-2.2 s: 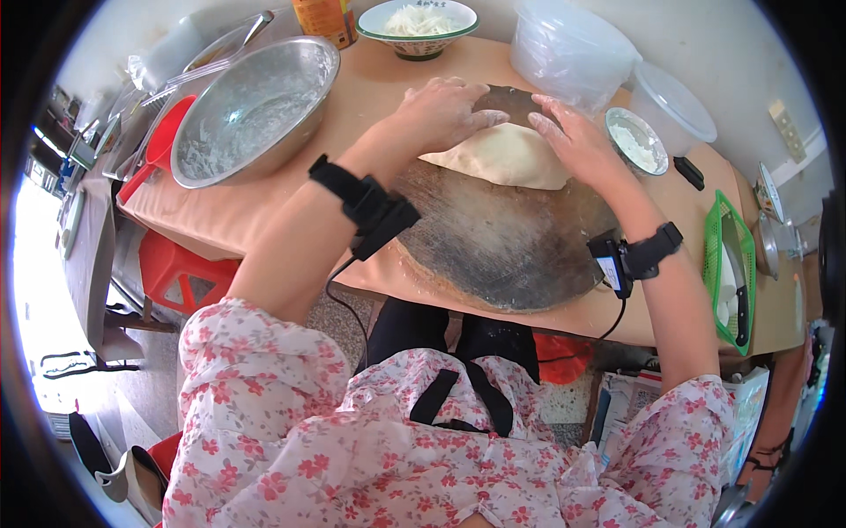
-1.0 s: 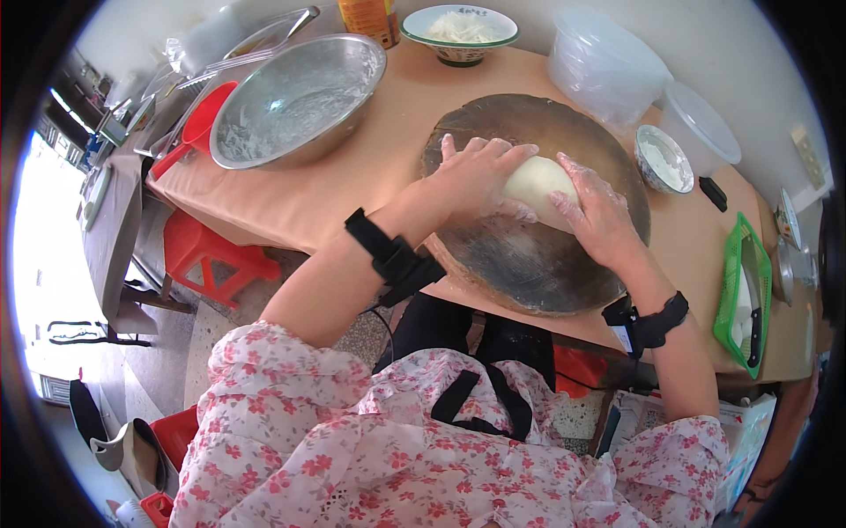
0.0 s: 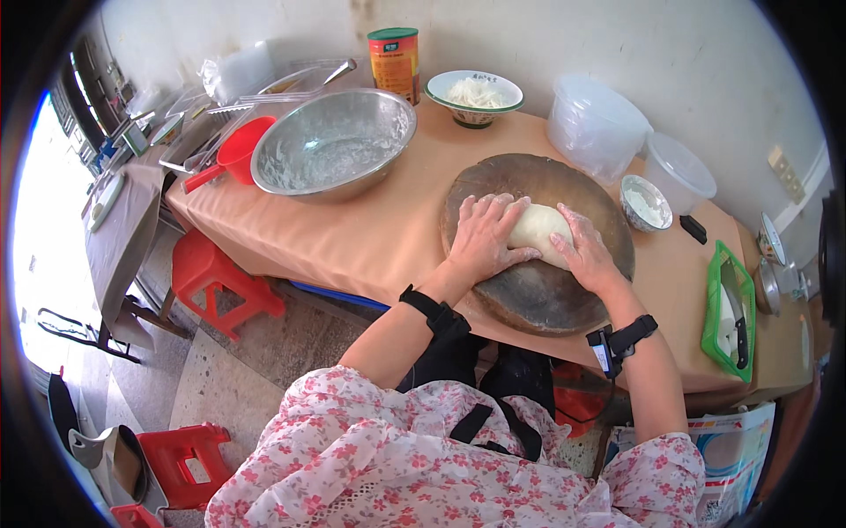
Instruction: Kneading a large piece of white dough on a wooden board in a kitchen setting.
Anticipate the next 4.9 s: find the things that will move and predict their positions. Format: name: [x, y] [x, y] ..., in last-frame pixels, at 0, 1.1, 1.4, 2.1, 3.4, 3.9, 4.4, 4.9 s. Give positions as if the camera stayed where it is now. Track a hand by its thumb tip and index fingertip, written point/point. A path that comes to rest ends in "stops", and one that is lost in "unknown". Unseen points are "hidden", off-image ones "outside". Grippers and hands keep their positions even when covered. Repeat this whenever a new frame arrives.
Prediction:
large piece of white dough: [531, 234] [526, 232] [530, 235] [530, 229] [533, 227] [529, 280] [535, 230] [545, 215]
left hand: [531, 255]/[525, 200] [529, 251]/[523, 198] [534, 253]/[527, 200] [531, 250]/[526, 197] [535, 244]/[526, 190] [513, 322]/[519, 258] [533, 240]/[530, 193] [539, 185]/[537, 178]

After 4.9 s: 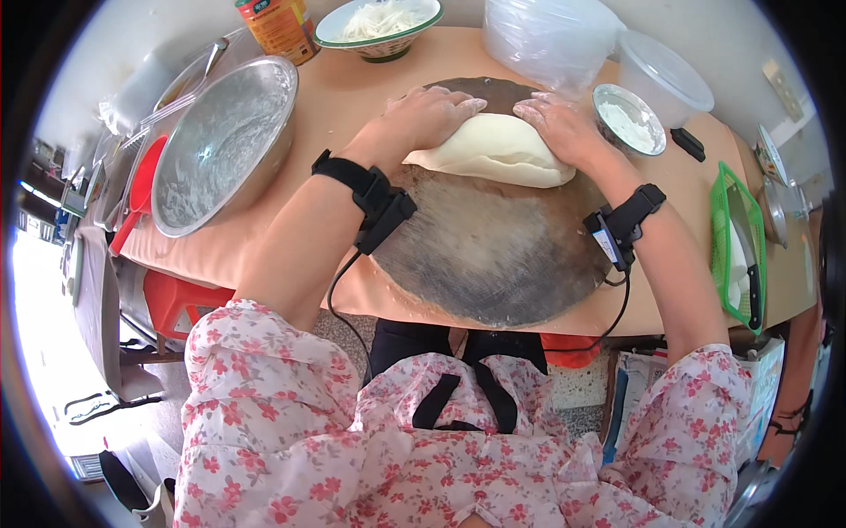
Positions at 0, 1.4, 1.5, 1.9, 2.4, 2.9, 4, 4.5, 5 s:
large piece of white dough: [493, 150] [474, 228] [475, 237] [476, 287] [493, 247] [490, 258] [497, 221] [476, 275] [495, 203]
left hand: [476, 115]/[475, 105] [497, 248]/[487, 190] [494, 260]/[488, 199] [450, 311]/[466, 257] [459, 276]/[483, 212] [513, 246]/[513, 197] [518, 202]/[501, 173] [498, 324]/[498, 276] [504, 163]/[487, 150]
right hand: [519, 116]/[517, 105] [508, 252]/[529, 191] [510, 266]/[532, 201] [515, 320]/[540, 269] [545, 283]/[566, 230] [535, 239]/[537, 194] [532, 187]/[530, 172] [518, 319]/[529, 267] [525, 161]/[522, 151]

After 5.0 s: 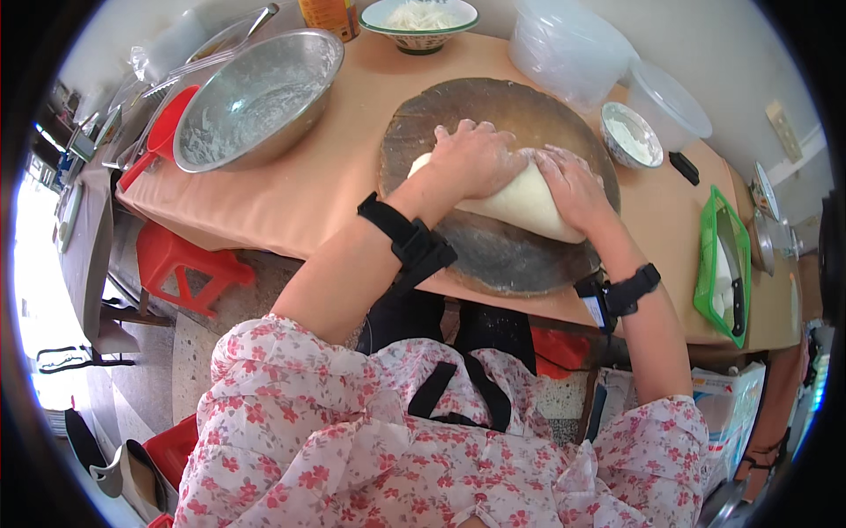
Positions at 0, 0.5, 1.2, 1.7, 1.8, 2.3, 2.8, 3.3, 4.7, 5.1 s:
large piece of white dough: [508, 195] [491, 259] [521, 173] [513, 201] [513, 206] [493, 256] [499, 208] [492, 251] [520, 194] [527, 203]
left hand: [522, 158]/[506, 148] [472, 292]/[497, 238] [487, 201]/[517, 148] [532, 167]/[518, 137] [540, 195]/[523, 174] [502, 308]/[513, 258] [520, 225]/[516, 174] [481, 302]/[503, 264] [500, 237]/[501, 172] [509, 243]/[515, 192]
right hand: [540, 160]/[536, 154] [519, 302]/[530, 254] [578, 225]/[591, 176] [555, 167]/[557, 146] [550, 183]/[550, 164] [514, 310]/[535, 263] [541, 222]/[548, 185] [524, 315]/[547, 268] [601, 174]/[603, 153] [556, 141]/[560, 150]

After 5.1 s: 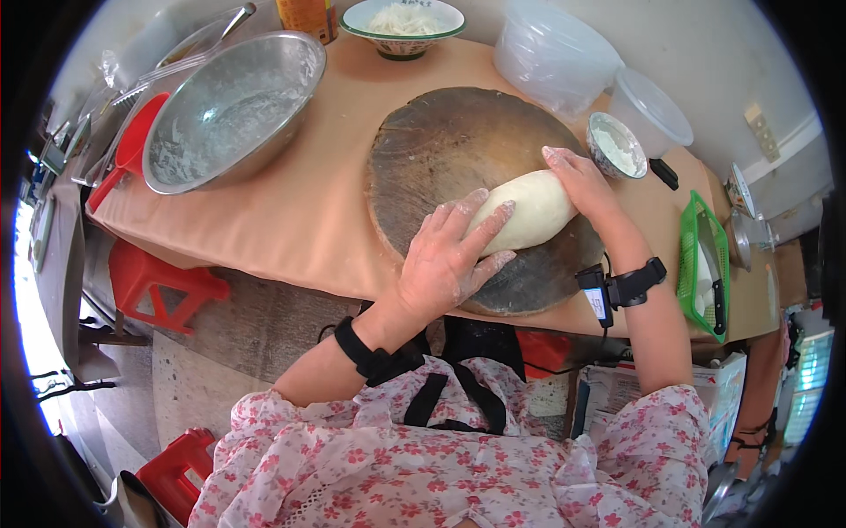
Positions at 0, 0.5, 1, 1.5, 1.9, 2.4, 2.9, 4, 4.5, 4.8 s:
large piece of white dough: [516, 214] [513, 225] [516, 217] [522, 227] [509, 258] [500, 223] [537, 169] [485, 198] [461, 244] [464, 217]
left hand: [501, 257]/[509, 206] [501, 267]/[515, 211] [496, 258]/[508, 205] [499, 248]/[505, 204] [515, 264]/[498, 203] [508, 263]/[502, 216] [507, 261]/[503, 215] [504, 255]/[492, 197] [469, 209]/[462, 184] [447, 191]/[434, 162]
right hand: [545, 150]/[545, 157] [554, 187]/[552, 184] [555, 172]/[546, 174] [552, 241]/[557, 185] [514, 313]/[535, 247] [516, 261]/[523, 182] [551, 181]/[550, 133] [484, 230]/[503, 164] [456, 318]/[448, 263] [486, 263]/[505, 191]

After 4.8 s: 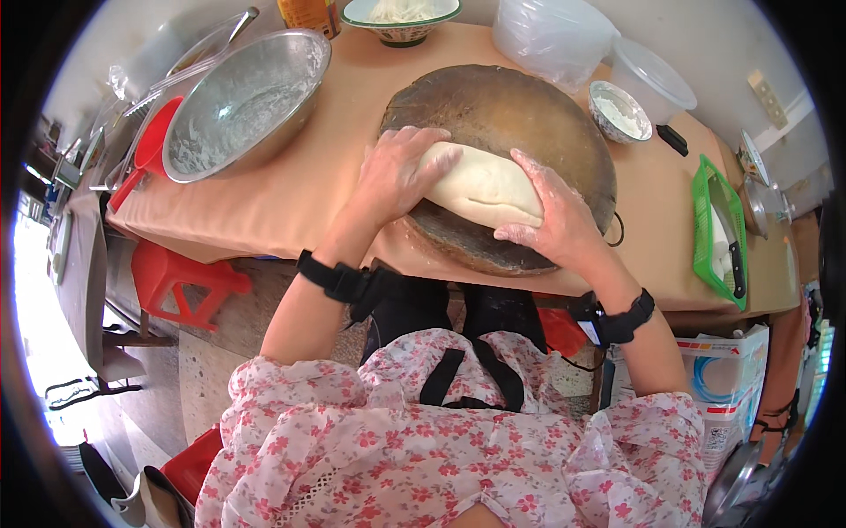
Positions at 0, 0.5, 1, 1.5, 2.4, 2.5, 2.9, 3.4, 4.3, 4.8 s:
large piece of white dough: [476, 183] [519, 166] [525, 181] [502, 236] [509, 232] [508, 234] [500, 196] [505, 221] [507, 168] [508, 188]
left hand: [457, 158]/[444, 135] [497, 191]/[484, 131] [534, 133]/[519, 101] [508, 281]/[510, 229] [495, 263]/[511, 230] [497, 261]/[504, 230] [516, 174]/[511, 148] [513, 233]/[507, 195] [508, 125]/[493, 115] [514, 172]/[496, 148]
right hand: [500, 227]/[513, 156] [565, 198]/[561, 143] [561, 146]/[563, 115] [512, 312]/[527, 250] [538, 290]/[553, 232] [524, 283]/[539, 223] [525, 191]/[525, 159] [531, 251]/[534, 208] [536, 136]/[526, 128] [536, 186]/[534, 155]

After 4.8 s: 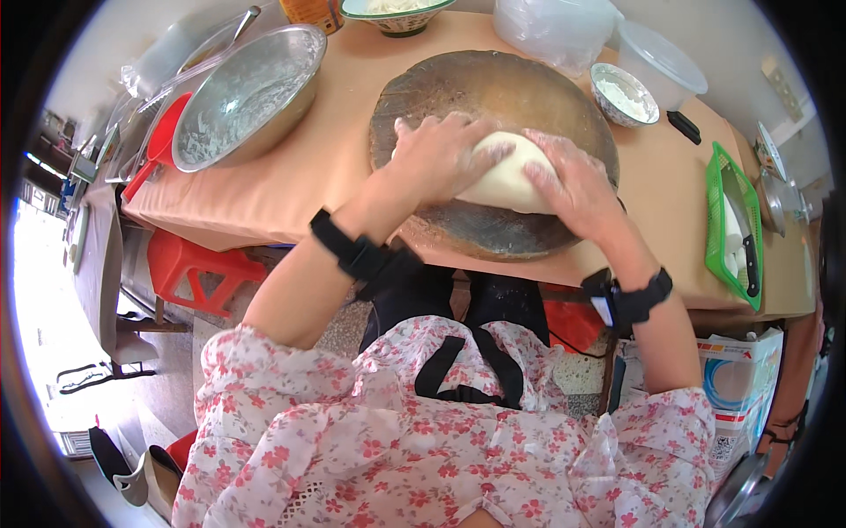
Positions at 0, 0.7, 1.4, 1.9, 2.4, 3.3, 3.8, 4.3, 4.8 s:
large piece of white dough: [500, 172] [520, 169] [543, 158] [537, 213] [524, 185] [487, 126] [481, 132] [475, 170] [496, 137]
left hand: [503, 154]/[489, 132] [483, 193]/[507, 135] [525, 170]/[521, 105] [508, 251]/[531, 179] [501, 215]/[512, 140] [504, 102]/[493, 89] [507, 139]/[491, 99] [498, 201]/[492, 129] [504, 111]/[482, 85]
right hand: [527, 168]/[528, 138] [583, 208]/[561, 172] [591, 140]/[594, 116] [564, 265]/[590, 213] [570, 226]/[580, 154] [509, 93]/[503, 85] [507, 139]/[514, 101] [507, 210]/[517, 139] [506, 102]/[511, 92]

